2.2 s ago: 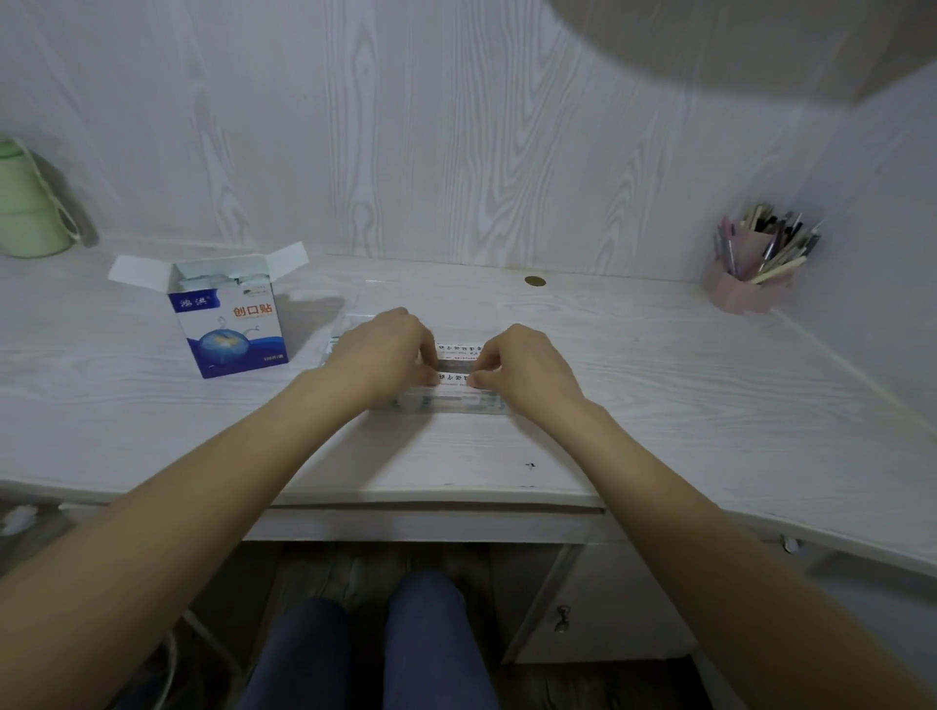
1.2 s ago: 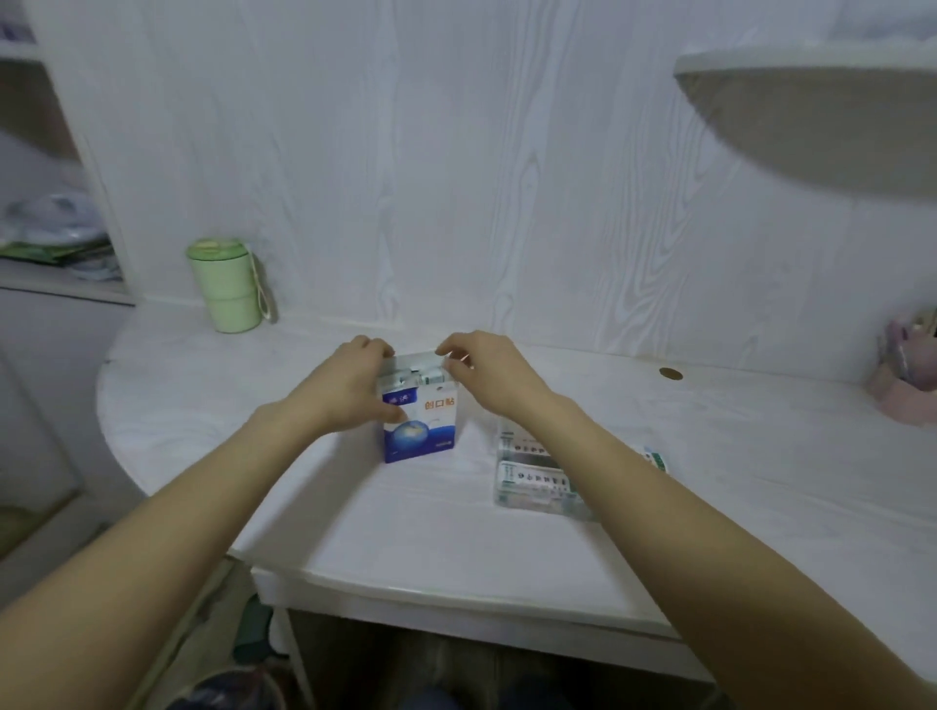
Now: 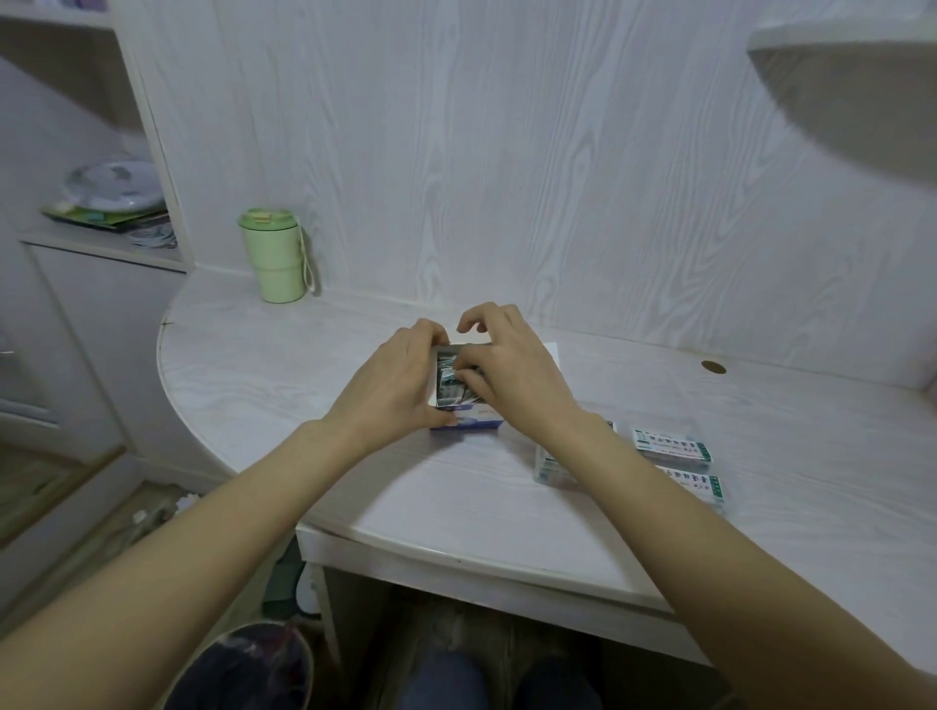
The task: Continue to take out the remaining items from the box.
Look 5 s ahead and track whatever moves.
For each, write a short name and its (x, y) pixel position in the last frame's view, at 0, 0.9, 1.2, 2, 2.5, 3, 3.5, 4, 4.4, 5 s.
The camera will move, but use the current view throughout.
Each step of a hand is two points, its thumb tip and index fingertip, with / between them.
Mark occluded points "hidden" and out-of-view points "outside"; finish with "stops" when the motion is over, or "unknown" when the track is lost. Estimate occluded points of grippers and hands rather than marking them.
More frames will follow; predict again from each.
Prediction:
blue and white bandage carton: (463, 398) (463, 397) (465, 399) (467, 396) (470, 394) (469, 388) (469, 378) stops
bunch of wrapped bandages: hidden hidden hidden (459, 367) (473, 356) (478, 338) (508, 288) (591, 307) (630, 332) (618, 328)
left hand: (458, 417)/(442, 344) (461, 410)/(448, 338) (463, 410)/(451, 341) (458, 408)/(450, 335) (459, 407)/(450, 334) (458, 391)/(448, 328) (507, 304)/(504, 271) (596, 309)/(602, 336) (634, 326)/(644, 344) (625, 324)/(626, 337)
right hand: (466, 373)/(471, 380) (476, 378)/(450, 375) (465, 393)/(445, 377) (479, 350)/(462, 347) (503, 330)/(486, 333) (484, 328)/(485, 321) (508, 290)/(508, 276) (594, 299)/(597, 279) (657, 330)/(653, 315) (679, 376)/(681, 352)

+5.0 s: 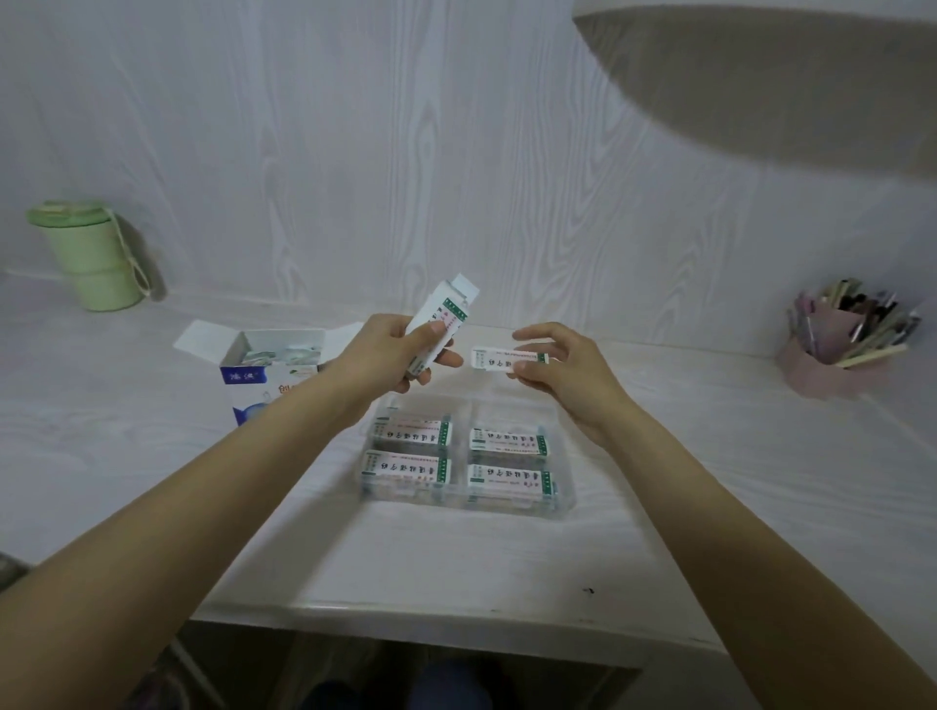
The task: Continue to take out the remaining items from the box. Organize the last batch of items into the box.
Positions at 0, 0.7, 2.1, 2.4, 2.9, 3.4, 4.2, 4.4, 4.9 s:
bunch of wrapped bandages: (438, 321) (447, 333) (448, 339) (452, 345) (476, 396) (478, 404) (475, 404) (476, 402) (471, 373)
white and green wrapped bandage: (509, 360) (504, 398) (499, 441) (503, 443) stops
left hand: (442, 317)/(452, 330) (451, 329)/(460, 342) (450, 333)/(460, 343) (456, 341)/(465, 352) (484, 388)/(477, 416) (489, 396)/(477, 430) (486, 393)/(477, 421) (488, 394)/(480, 420) (480, 367)/(484, 385)
right hand: (513, 368)/(512, 342) (513, 391)/(510, 388) (481, 449)/(484, 433) (494, 427)/(495, 420) (519, 428)/(540, 437) (521, 437)/(540, 441) (522, 439)/(536, 438) (523, 439)/(537, 440) (544, 351)/(532, 371)

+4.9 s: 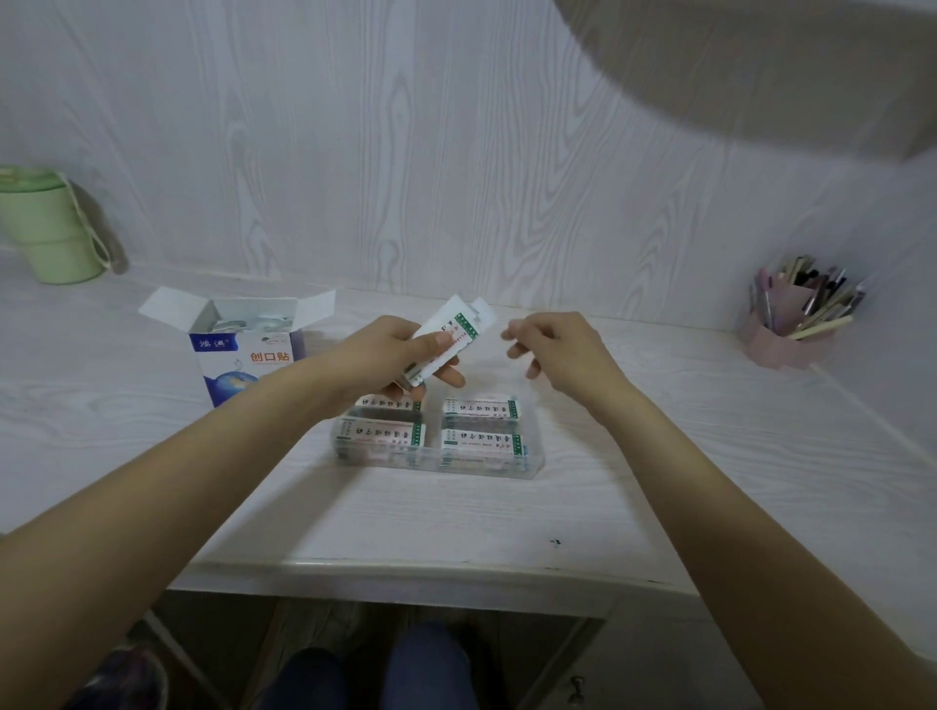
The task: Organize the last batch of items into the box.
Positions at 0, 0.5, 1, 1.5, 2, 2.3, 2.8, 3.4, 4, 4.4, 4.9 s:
bunch of wrapped bandages: (444, 338) (432, 336) (412, 317) (408, 316) (407, 319) (440, 351) (441, 357) (399, 319) (409, 325) (417, 317) (421, 317)
white and green wrapped bandage: hidden (488, 318) (497, 340) (476, 383) hidden hidden hidden hidden hidden hidden hidden
white and green wrapped bandage: hidden hidden hidden hidden hidden hidden hidden (491, 321) (478, 388) hidden hidden
left hand: (452, 332)/(457, 351) (443, 340)/(452, 360) (419, 311)/(432, 327) (415, 311)/(423, 324) (414, 312)/(424, 324) (448, 349)/(455, 362) (451, 355)/(454, 370) (403, 311)/(410, 324) (415, 319)/(422, 330) (423, 312)/(431, 321) (427, 314)/(433, 322)
right hand: (514, 318)/(503, 338) (507, 307)/(500, 314) (516, 343)/(508, 324) (504, 362)/(476, 366) (488, 348)/(467, 352) (456, 312)/(449, 309) (458, 326)/(458, 324) (520, 297)/(521, 308) (500, 383)/(487, 377) (509, 361)/(500, 357) (500, 384)/(495, 384)

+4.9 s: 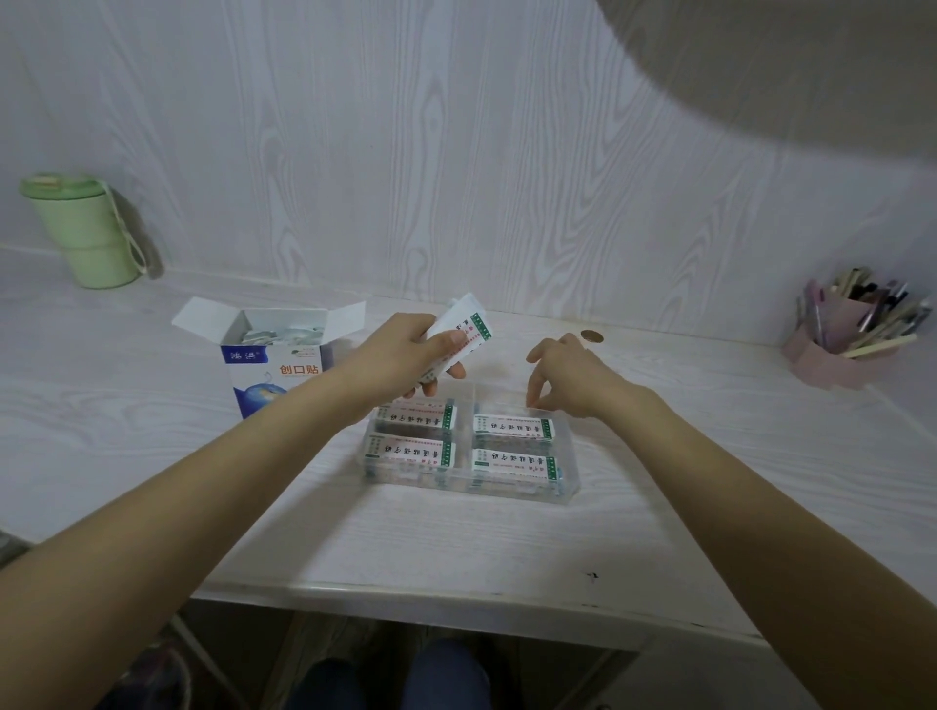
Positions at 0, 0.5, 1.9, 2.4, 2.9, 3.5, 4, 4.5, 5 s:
bunch of wrapped bandages: (454, 332) (466, 344) (427, 345) (429, 348) (440, 360) (428, 342) (438, 322) (440, 328) (434, 330)
white and green wrapped bandage: hidden hidden hidden hidden (460, 370) (485, 358) (521, 384) (509, 402) (506, 409)
left hand: (460, 330)/(465, 337) (494, 346)/(488, 354) (428, 330)/(441, 341) (431, 335)/(441, 348) (460, 360)/(456, 363) (449, 344)/(445, 343) (450, 323)/(445, 326) (451, 330)/(447, 330) (445, 330)/(442, 331)
right hand: (532, 400)/(526, 400) (481, 343)/(485, 341) (515, 415)/(522, 417) (514, 431)/(509, 428) (492, 347)/(489, 352) (513, 342)/(512, 346) (540, 377)/(538, 368) (525, 395)/(521, 389) (526, 396)/(514, 398)

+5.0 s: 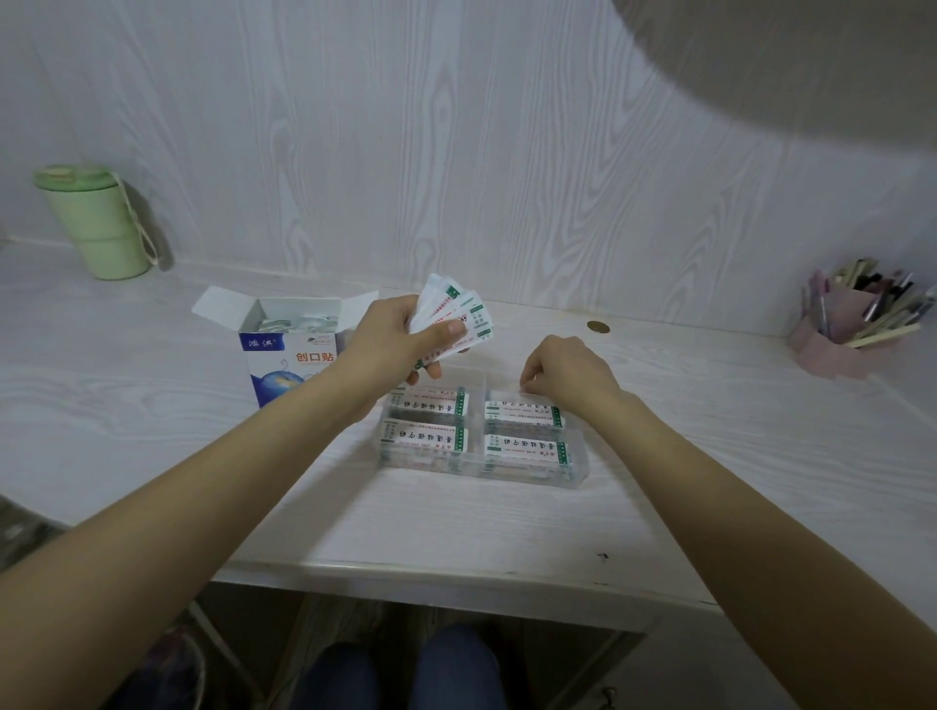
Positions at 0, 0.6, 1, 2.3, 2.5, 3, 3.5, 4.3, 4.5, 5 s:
bunch of wrapped bandages: (448, 318) (445, 316) (444, 317) (387, 337) (369, 341) (345, 329) (347, 329) stops
white and green wrapped bandage: hidden hidden hidden (420, 381) (426, 365) (442, 384) (431, 378) (428, 397) stops
left hand: (458, 317)/(455, 319) (453, 317)/(449, 317) (453, 318)/(449, 316) (409, 339)/(406, 330) (386, 340)/(384, 331) (354, 327)/(351, 314) (356, 328)/(353, 316) (362, 325)/(360, 314) stops
right hand: (535, 384)/(523, 386) (511, 389)/(515, 384) (503, 355)/(507, 363) (439, 359)/(446, 344) (447, 350)/(447, 338) (462, 368)/(461, 365) (450, 362)/(459, 368) (431, 389)/(436, 386) (418, 394)/(421, 374) (415, 389)/(415, 387)

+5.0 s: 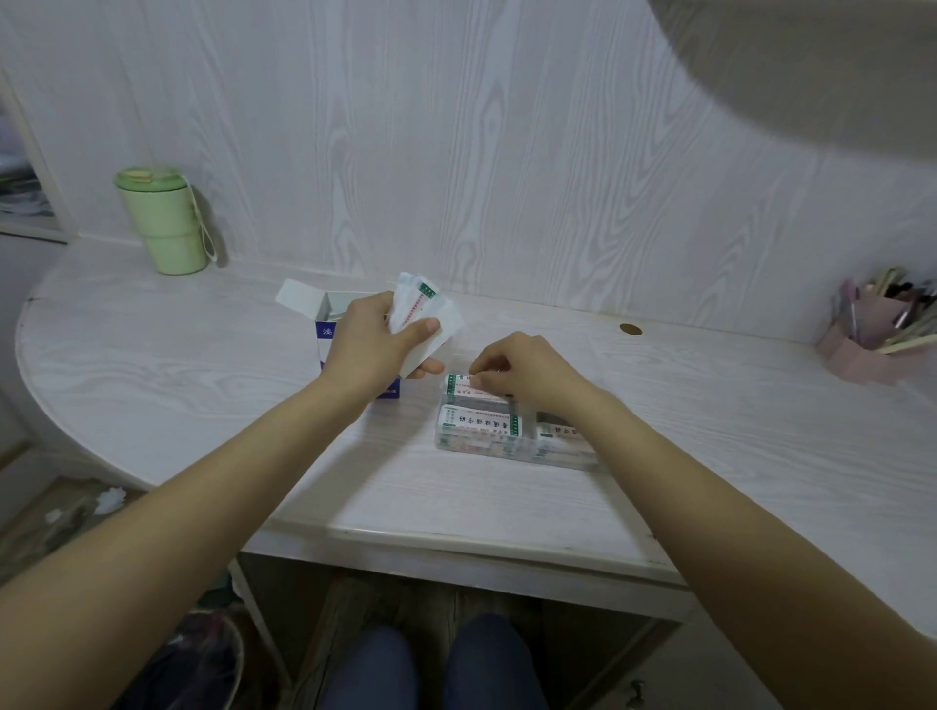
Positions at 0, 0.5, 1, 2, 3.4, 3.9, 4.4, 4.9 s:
bunch of wrapped bandages: (422, 316) (424, 318) (418, 317) (426, 322) (490, 305) (489, 309) (494, 312) (522, 330)
left hand: (434, 317)/(431, 310) (434, 318)/(431, 312) (430, 317)/(428, 306) (447, 324)/(442, 310) (503, 303)/(499, 296) (503, 305)/(501, 299) (510, 312)/(506, 303) (544, 323)/(539, 326)
right hand: (471, 378)/(469, 377) (498, 393)/(492, 387) (469, 368)/(480, 375) (491, 300)/(481, 322) (580, 382)/(572, 383) (574, 380)/(567, 378) (558, 340)/(555, 350) (590, 347)/(587, 346)

